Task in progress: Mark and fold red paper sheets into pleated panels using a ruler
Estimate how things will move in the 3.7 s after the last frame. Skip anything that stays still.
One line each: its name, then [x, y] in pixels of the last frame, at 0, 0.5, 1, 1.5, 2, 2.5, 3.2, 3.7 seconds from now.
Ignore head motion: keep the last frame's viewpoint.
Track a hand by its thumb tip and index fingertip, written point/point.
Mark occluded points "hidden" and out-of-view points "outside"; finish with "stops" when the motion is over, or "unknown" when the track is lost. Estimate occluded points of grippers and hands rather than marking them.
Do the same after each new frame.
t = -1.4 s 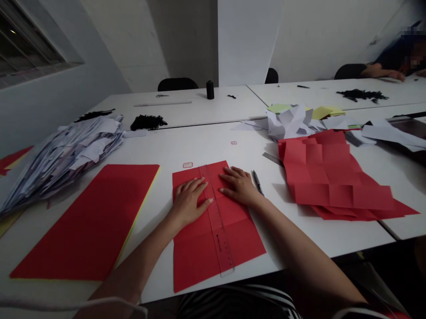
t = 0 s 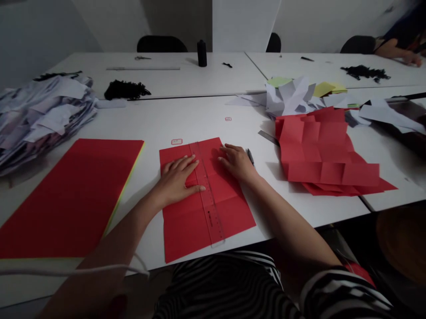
clear plastic ruler: [206, 190] [206, 191] [206, 189] [204, 198] [204, 194] [204, 196] stops
right hand: [220, 158]/[219, 148] [223, 156]/[220, 147] [222, 155]/[220, 147] [225, 150]/[225, 142] [226, 156]/[219, 148] [224, 163]/[215, 156] [220, 167]/[209, 163] [214, 172]/[203, 162]

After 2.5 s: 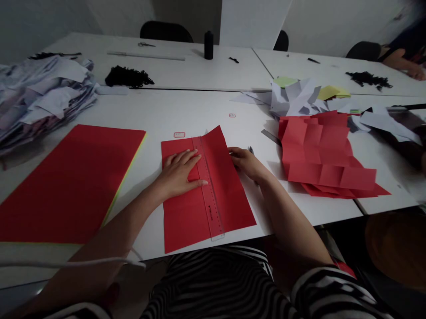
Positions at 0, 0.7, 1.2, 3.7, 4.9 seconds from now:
right hand: [227, 158]/[217, 150] [221, 162]/[211, 158] [215, 166]/[205, 156] unknown

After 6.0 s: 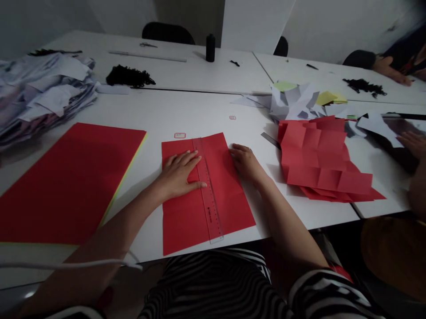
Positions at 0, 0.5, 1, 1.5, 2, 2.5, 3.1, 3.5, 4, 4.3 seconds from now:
red paper sheet: [204, 189] [204, 193] [203, 194] [203, 193] [193, 197] [198, 192] [196, 189] [195, 197] stops
clear plastic ruler: hidden [205, 192] [204, 193] [204, 193] [204, 205] [205, 203] [206, 200] [206, 199] [200, 201] [204, 201]

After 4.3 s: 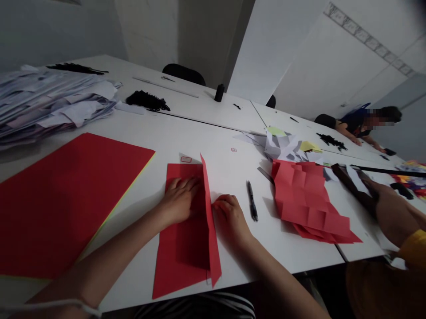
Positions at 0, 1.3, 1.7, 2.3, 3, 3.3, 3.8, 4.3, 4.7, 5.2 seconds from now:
red paper sheet: [196, 225] [191, 203] [191, 202] [192, 202] [191, 202] [193, 202] [190, 226] [199, 220] [200, 221] [211, 217]
clear plastic ruler: [206, 230] hidden hidden hidden hidden hidden hidden [202, 220] [201, 221] [198, 220]
right hand: [218, 206]/[210, 207] [208, 163]/[204, 164] unknown

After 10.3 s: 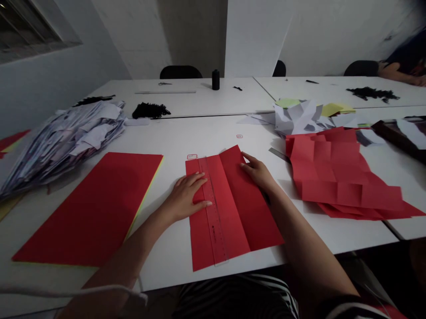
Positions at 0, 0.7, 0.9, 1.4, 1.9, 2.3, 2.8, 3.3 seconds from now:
right hand: [241, 164]/[241, 153] [243, 164]/[243, 152] [243, 164]/[243, 152] [243, 164]/[243, 152] [243, 164]/[243, 152] [242, 164]/[243, 152] [242, 163]/[242, 152] [242, 161]/[231, 163]

